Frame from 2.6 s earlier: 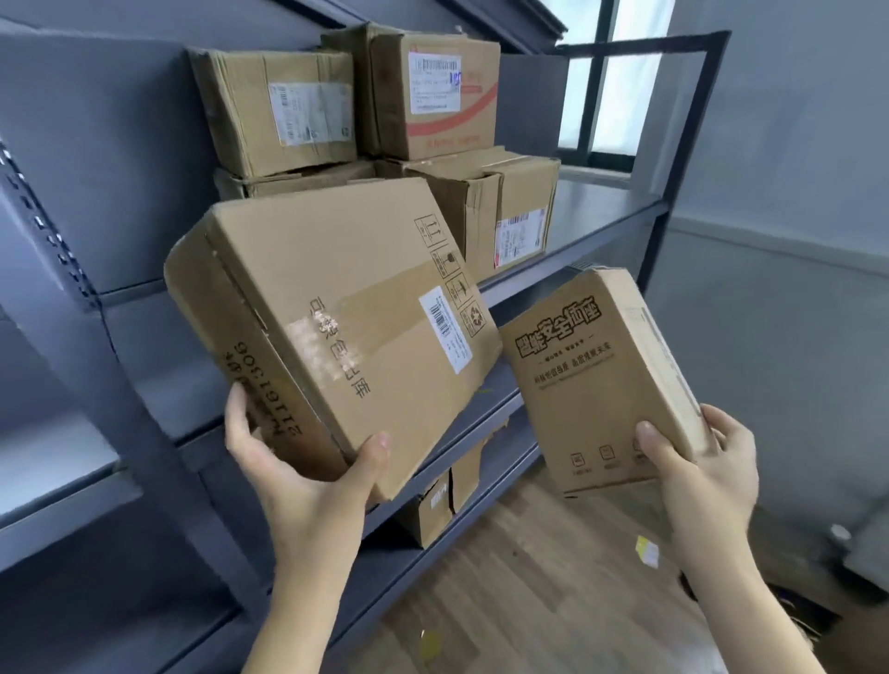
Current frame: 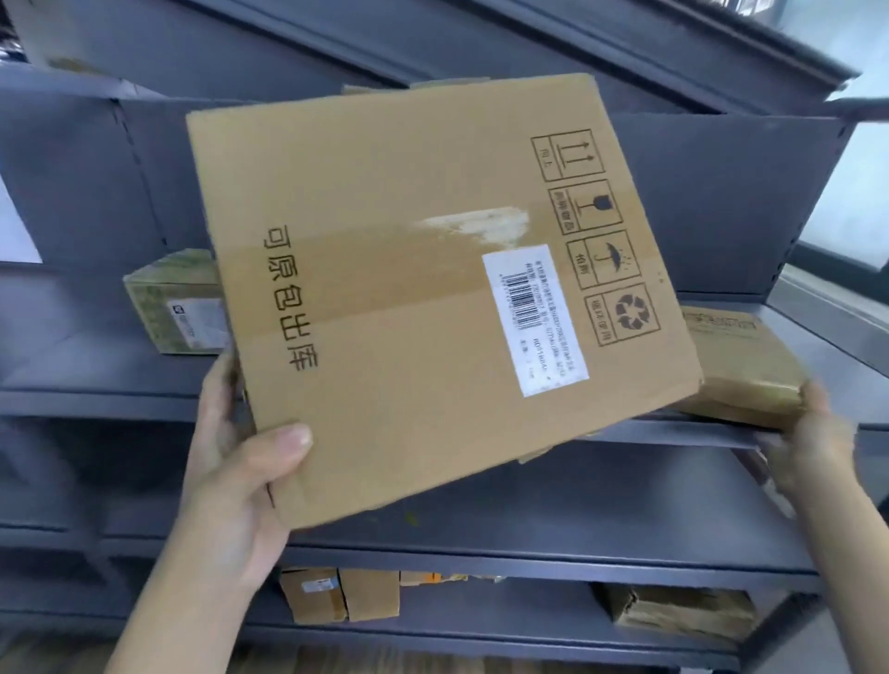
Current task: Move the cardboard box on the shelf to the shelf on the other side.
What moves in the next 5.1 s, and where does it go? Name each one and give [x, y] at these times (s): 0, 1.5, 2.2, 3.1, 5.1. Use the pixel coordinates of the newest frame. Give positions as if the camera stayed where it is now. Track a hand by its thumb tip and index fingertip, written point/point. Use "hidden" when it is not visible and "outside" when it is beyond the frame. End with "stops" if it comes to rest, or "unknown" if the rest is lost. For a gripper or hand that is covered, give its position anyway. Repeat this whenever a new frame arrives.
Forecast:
wide cardboard box with handling symbols: [444, 292] [814, 330] [641, 333] [599, 330] [614, 309]
flat cardboard box with bold black lettering: [736, 364] hidden [788, 383] [788, 383] hidden
left hand: [316, 436]/[283, 328] [628, 281]/[619, 218] [636, 414]/[602, 327] [569, 390]/[587, 349] [552, 305]/[546, 255]
right hand: [814, 372]/[808, 399] outside [685, 376]/[765, 342] [639, 369]/[658, 320] unknown

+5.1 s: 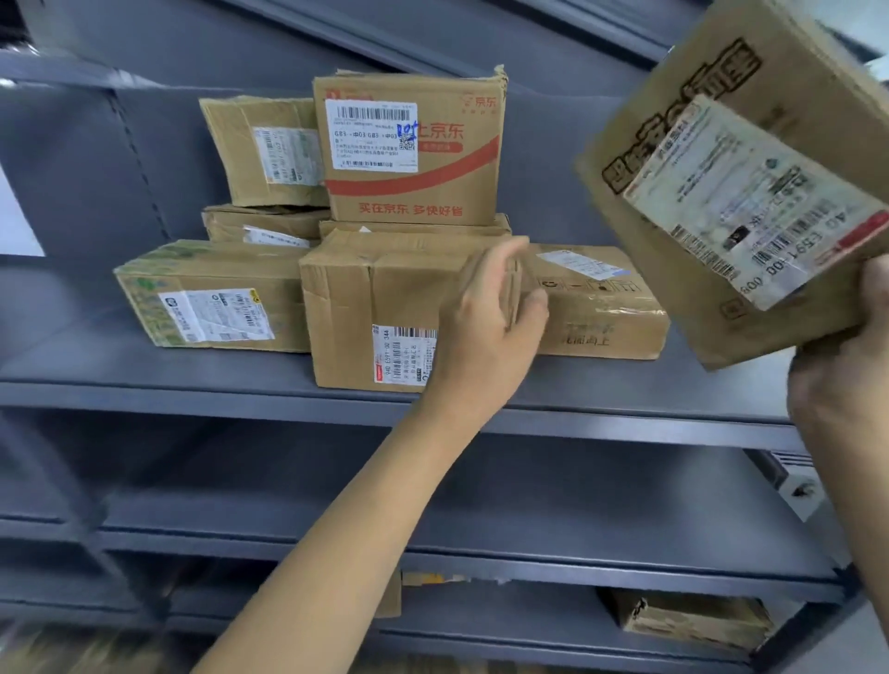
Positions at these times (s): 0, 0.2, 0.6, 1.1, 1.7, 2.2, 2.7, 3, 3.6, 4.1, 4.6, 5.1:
flat cardboard box with bold black lettering: hidden [624, 209] [384, 292] [195, 332] [218, 251] [260, 244] [265, 247] [269, 245] [308, 236] stops
left hand: [537, 286]/[530, 233] [379, 206]/[383, 186] [265, 302]/[214, 218] [28, 353]/[2, 306] [80, 206]/[90, 226] [139, 218]/[145, 209] [160, 267]/[144, 217] [166, 269]/[150, 233] outside outside outside outside

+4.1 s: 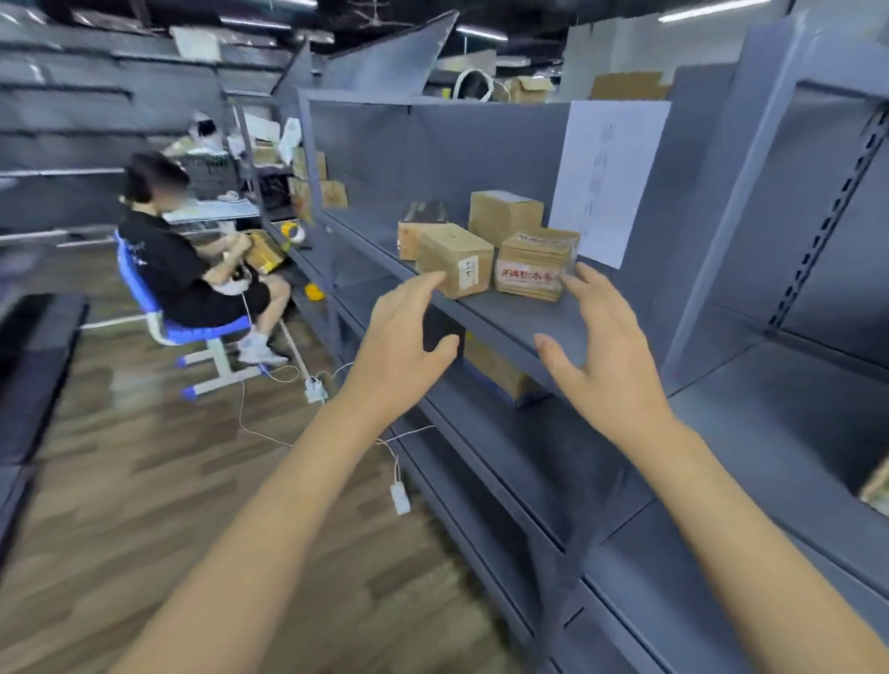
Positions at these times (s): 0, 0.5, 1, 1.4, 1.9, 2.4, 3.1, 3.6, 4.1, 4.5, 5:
black box with gold lettering: [421, 227] [421, 227] [421, 227] [418, 228] [435, 248] [444, 251] [490, 297] [601, 484] outside hidden hidden
small cardboard box marked AEBE: [454, 260] [454, 260] [454, 260] [438, 252] [474, 213] [456, 216] [455, 282] [444, 578] hidden hidden hidden
left hand: [450, 330]/[444, 265] [366, 306]/[350, 257] [379, 254]/[375, 224] [389, 206]/[390, 193] [447, 221]/[429, 207] [390, 199]/[403, 193] [341, 248]/[384, 230] [336, 397]/[429, 372] [504, 643]/[697, 607] outside unknown
right hand: [534, 332]/[561, 272] [454, 303]/[484, 260] [436, 254]/[467, 223] [430, 247]/[459, 221] [453, 206]/[500, 200] [431, 213]/[488, 205] [408, 283]/[507, 285] [362, 561]/outside unknown

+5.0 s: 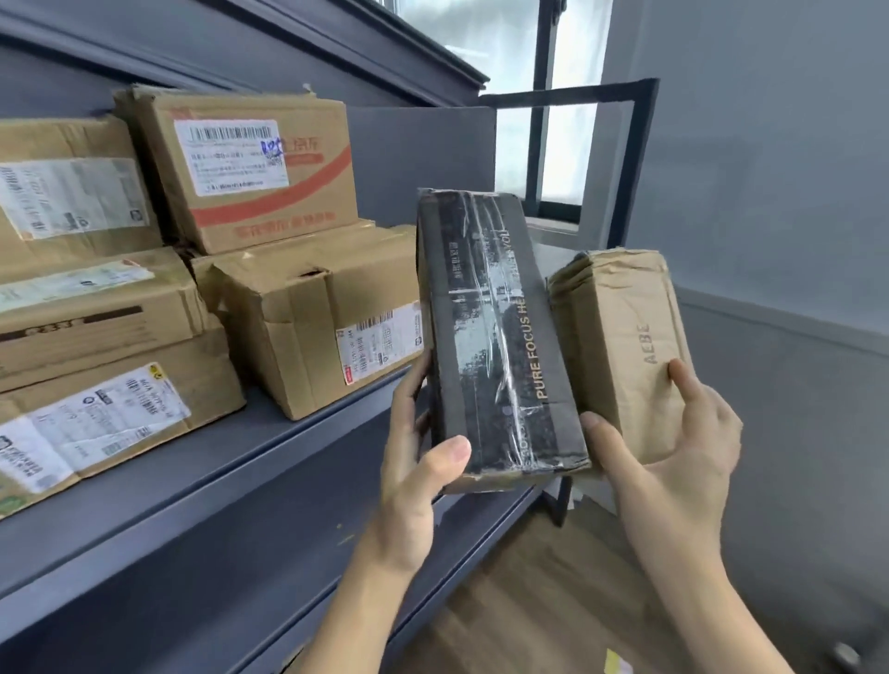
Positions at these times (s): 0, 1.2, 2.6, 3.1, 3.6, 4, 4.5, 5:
black box with gold lettering: [497, 341] [520, 222] hidden [395, 195] [356, 197] [344, 197] [344, 199] [331, 197]
small cardboard box marked AEBE: [625, 354] [552, 237] hidden [527, 227] stops
left hand: [467, 434]/[438, 346] [510, 243]/[492, 244] unknown
right hand: [585, 425]/[659, 351] [562, 282]/[554, 254] unknown

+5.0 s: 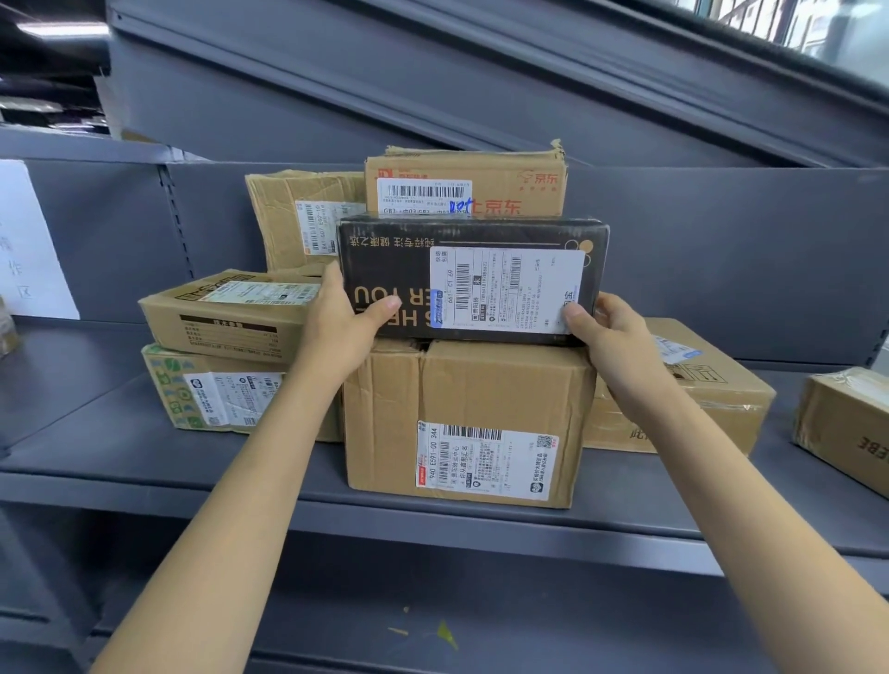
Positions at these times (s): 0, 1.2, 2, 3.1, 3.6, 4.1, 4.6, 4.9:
black box with gold lettering: [472, 278] [493, 292] stops
small cardboard box marked AEBE: [847, 421] outside [888, 457] outside outside outside outside [12, 241]
left hand: [392, 291]/[365, 263] [736, 455]/[738, 451] [830, 504]/[765, 412] [789, 599]/[721, 501] [132, 644]/[170, 535] outside outside outside
right hand: [565, 303]/[566, 290] outside outside [860, 488]/[797, 496] [408, 659]/[398, 523] [132, 547]/[202, 374] [132, 307]/[151, 232] [286, 358]/[257, 319]

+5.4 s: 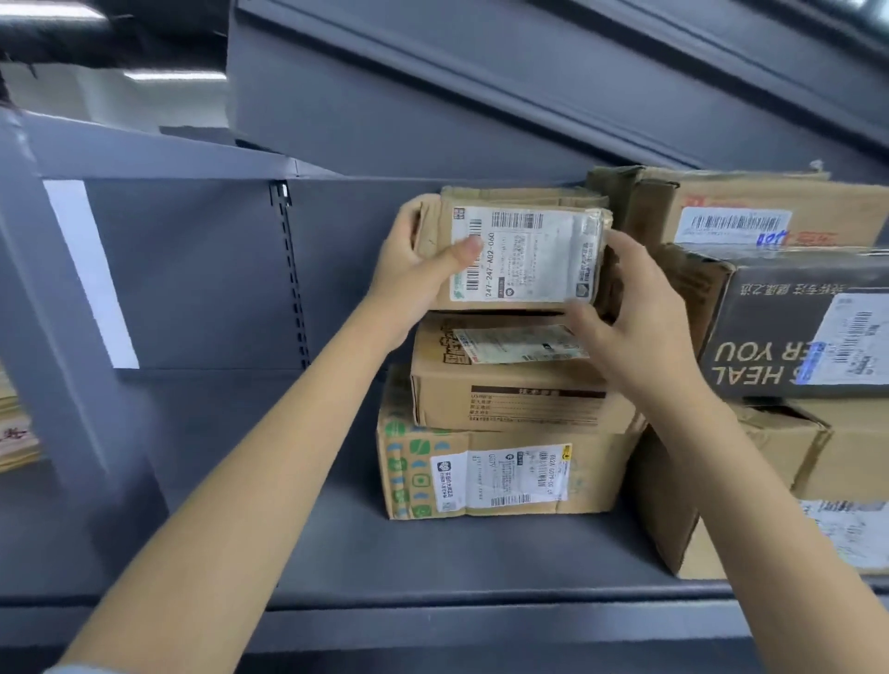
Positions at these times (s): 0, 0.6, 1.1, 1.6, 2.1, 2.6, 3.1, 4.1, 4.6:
small cardboard box marked AEBE: [511, 254] [522, 284] [506, 282] [539, 313] [539, 313] hidden hidden hidden hidden
small cardboard box with red-and-white tape: [14, 431] [14, 431] [14, 431] [14, 431] [14, 431] [14, 431] outside outside outside
left hand: [480, 241]/[452, 204] [493, 287]/[485, 252] [448, 297]/[429, 231] [293, 467]/[299, 376] outside outside outside outside outside
right hand: [570, 297]/[599, 224] [564, 312]/[588, 256] [535, 316]/[581, 254] [407, 471]/[441, 371] outside outside outside outside outside

